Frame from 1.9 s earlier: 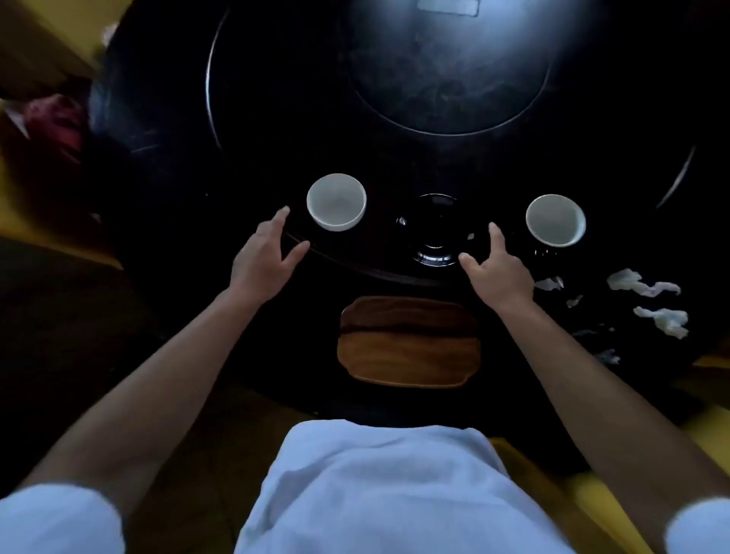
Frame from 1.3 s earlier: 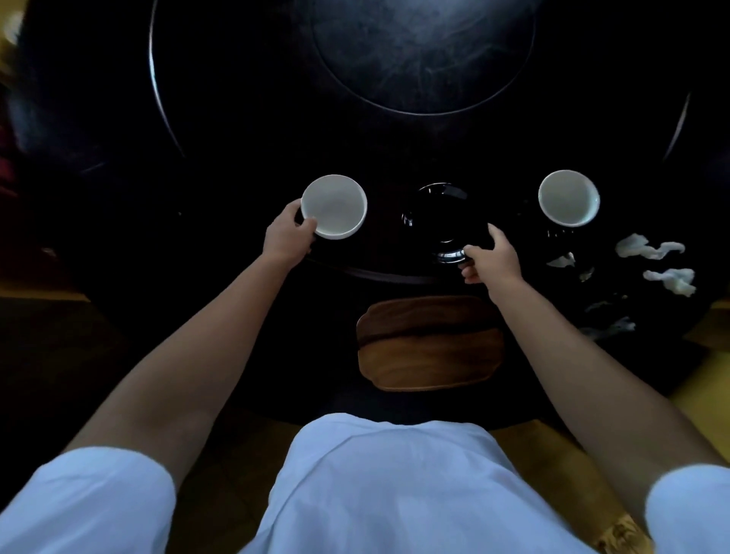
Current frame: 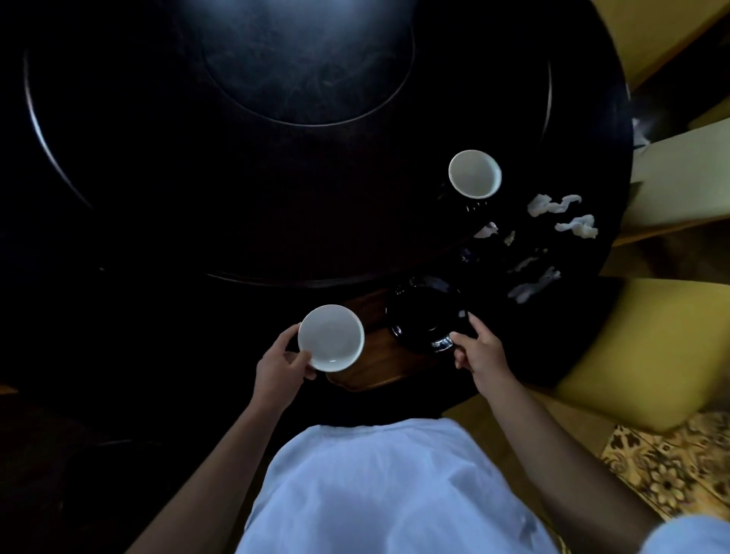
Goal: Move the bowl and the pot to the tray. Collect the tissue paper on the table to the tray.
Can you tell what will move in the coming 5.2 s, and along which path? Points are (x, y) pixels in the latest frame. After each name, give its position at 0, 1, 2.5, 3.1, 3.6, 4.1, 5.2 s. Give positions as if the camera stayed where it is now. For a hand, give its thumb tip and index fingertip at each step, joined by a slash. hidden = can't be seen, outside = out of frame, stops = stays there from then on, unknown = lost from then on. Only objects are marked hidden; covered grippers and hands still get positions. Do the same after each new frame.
black cup with white interior: (474, 176) (474, 176) (474, 176) (453, 230) (435, 298) (429, 311) (420, 307)
left hand: (307, 353)/(301, 325) (319, 348)/(311, 325) (317, 231)/(296, 202) (322, 230)/(300, 202) (321, 231)/(299, 203) (322, 232)/(300, 204) (458, 266)/(469, 231)
right hand: (450, 340)/(465, 315) (457, 326)/(465, 312) (482, 206)/(474, 217) (473, 257)/(466, 272) (453, 330)/(445, 343) (435, 348)/(431, 355) (578, 272)/(588, 251)

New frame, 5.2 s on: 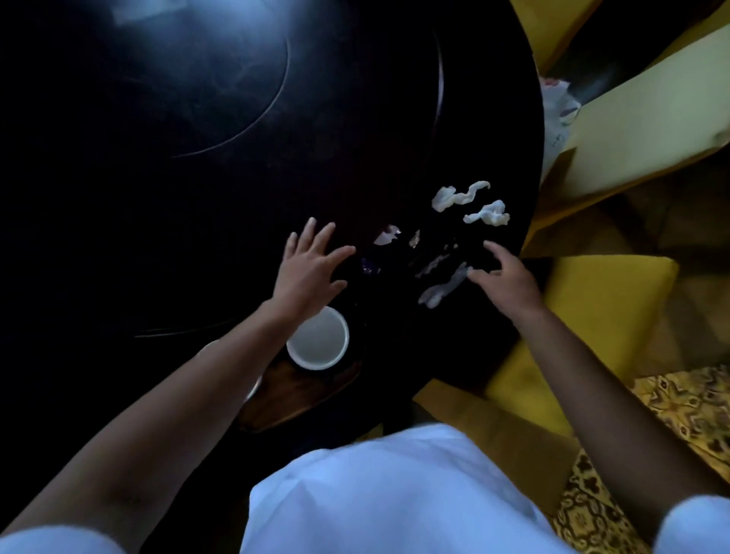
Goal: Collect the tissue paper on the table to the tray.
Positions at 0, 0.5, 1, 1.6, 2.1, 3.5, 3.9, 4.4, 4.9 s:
crumpled white tissue: (489, 214) (486, 215) (477, 226) (476, 204) (466, 195) (489, 221) (489, 222) (483, 218) (489, 196)
long twisted white tissue: (457, 196) (457, 196) (457, 196) (457, 196) (449, 196) (476, 209) (475, 210) (470, 215) (470, 186)
dark blue wrapper: (370, 266) (370, 266) (370, 266) (394, 246) hidden (424, 237) (419, 237) (414, 246) (395, 219)
left hand: (345, 282)/(352, 244) (363, 278)/(378, 248) (363, 280)/(365, 276) (391, 252)/(389, 252) (387, 260)/(390, 250) (414, 240)/(417, 231) (413, 238)/(415, 226) (409, 250)/(408, 248) (394, 227)/(392, 222)
right hand: (471, 270)/(485, 244) (486, 222)/(490, 201) (487, 230)/(489, 223) (491, 209)/(493, 212) (478, 194)/(477, 172) (490, 225)/(507, 192) (490, 227)/(503, 198) (491, 218)/(485, 209) (496, 187)/(493, 188)

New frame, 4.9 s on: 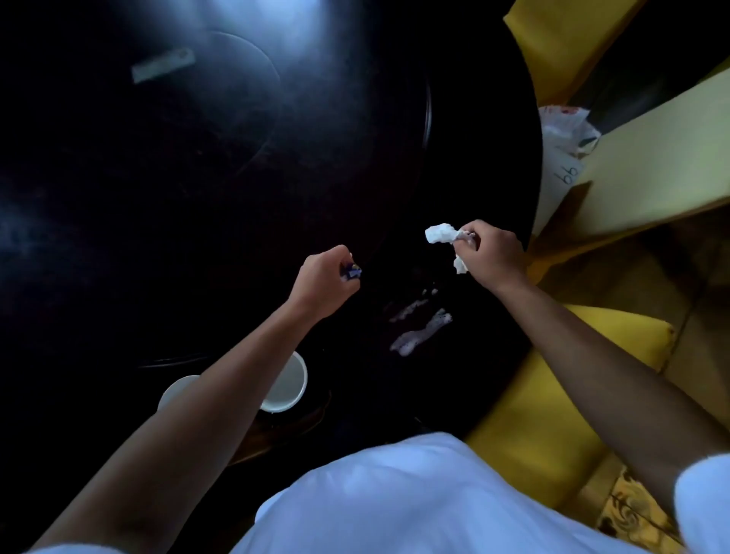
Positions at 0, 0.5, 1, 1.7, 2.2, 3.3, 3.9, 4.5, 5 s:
crumpled white tissue: (460, 246) (390, 289) (284, 421) (277, 449) (262, 461) (249, 450) (247, 453) (245, 442) (247, 450)
long twisted white tissue: (441, 234) (361, 265) (255, 385) (253, 415) (245, 431) (242, 423) (241, 424) (237, 420) (243, 424)
dark blue wrapper: (351, 272) (254, 318) (121, 445) (180, 481) (186, 478) (210, 453) (230, 439) stops
pale paper scrap: hidden (248, 295) (121, 420) hidden hidden hidden (198, 453) (204, 450) (213, 451)
left hand: (352, 279)/(347, 276) (256, 327)/(240, 327) (132, 452)/(114, 455) (193, 482)/(177, 489) (201, 477)/(189, 483) (216, 462)/(213, 446) (198, 461)/(187, 447) (193, 467)/(188, 461) (199, 463)/(194, 452)
right hand: (463, 239)/(463, 238) (383, 279)/(389, 267) (276, 410)/(283, 395) (269, 435)/(269, 427) (252, 446)/(260, 446) (242, 440)/(254, 433) (241, 443)/(254, 436) (242, 449)/(250, 436) (252, 450)/(247, 434)

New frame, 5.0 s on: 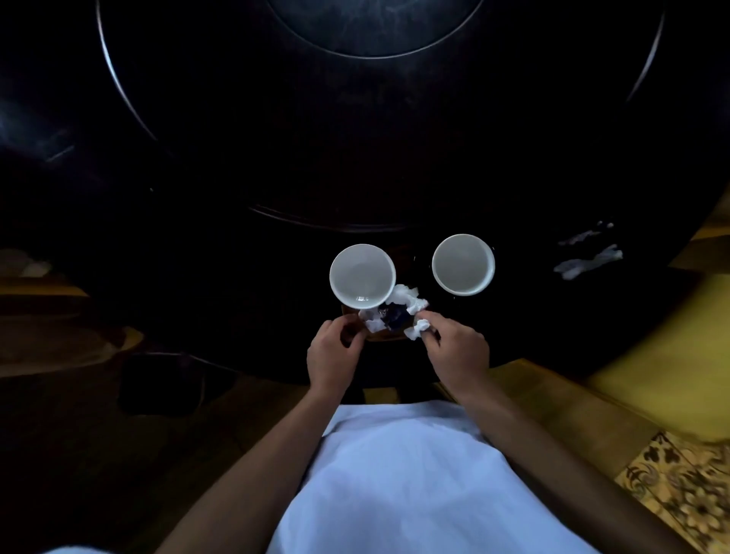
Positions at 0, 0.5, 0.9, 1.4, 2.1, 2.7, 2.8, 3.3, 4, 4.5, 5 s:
crumpled white tissue: (420, 328) (435, 312) (500, 270) (645, 261) (622, 243) (632, 212) (625, 212) (596, 218) (574, 219) (545, 243) (579, 216)
left hand: (363, 331)/(355, 320) (348, 261)/(341, 257) (413, 187)/(405, 164) (484, 187)/(481, 150) (484, 185)/(483, 149) (486, 183)/(484, 148) (485, 183)/(484, 148) (489, 182)/(487, 147) (494, 178)/(492, 145) stops
right hand: (426, 329)/(420, 314) (443, 300)/(445, 304) (512, 260)/(509, 259) (662, 254)/(676, 251) (628, 250)/(628, 253) (636, 217)/(641, 213) (625, 221)/(626, 220) (603, 224)/(601, 223) (576, 224)/(578, 224) (550, 256)/(551, 252) (583, 223)/(580, 223)

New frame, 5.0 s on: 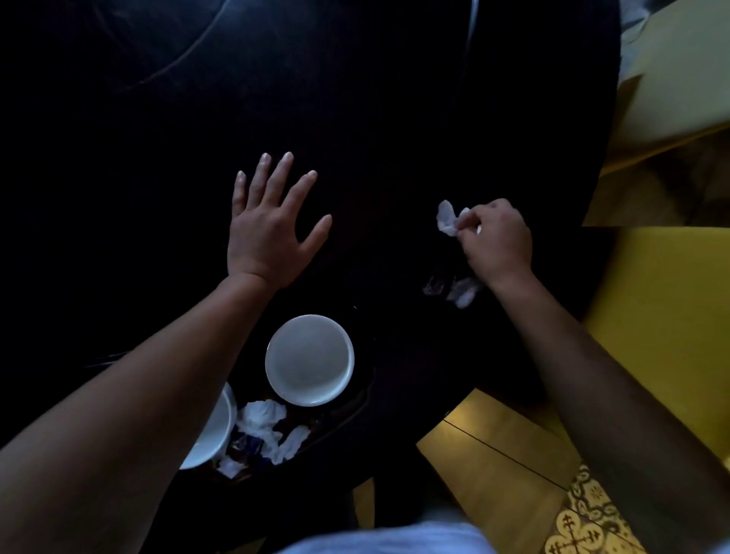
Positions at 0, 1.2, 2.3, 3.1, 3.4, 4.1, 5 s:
crumpled white tissue: (454, 219) (435, 248) (486, 270) (435, 300) (449, 230) (438, 325) (452, 227)
right hand: (461, 228)/(459, 226) (447, 260)/(442, 256) (491, 283)/(490, 278) (452, 309)/(447, 303) (468, 241)/(459, 235) (452, 327)/(451, 325) (465, 247)/(458, 233)

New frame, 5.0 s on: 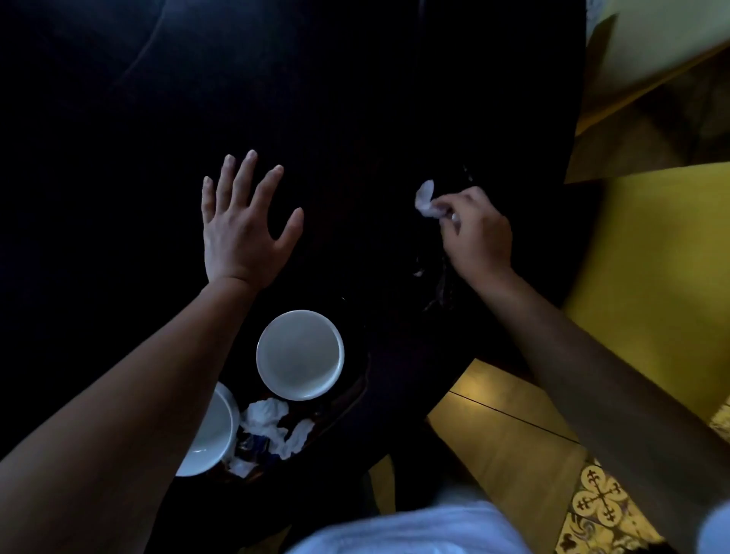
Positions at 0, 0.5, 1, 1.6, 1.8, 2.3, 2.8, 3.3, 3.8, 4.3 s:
crumpled white tissue: (430, 202) (473, 166) (419, 265) (418, 248) (407, 275) (449, 263) (426, 284) (425, 246) (423, 265) (418, 295)
right hand: (446, 221)/(438, 207) (486, 182)/(479, 170) (441, 275)/(430, 262) (430, 257)/(425, 250) (426, 277)/(419, 271) (461, 274)/(459, 263) (429, 307)/(425, 278) (424, 256)/(436, 251) (423, 272)/(433, 270) (416, 303)/(418, 293)

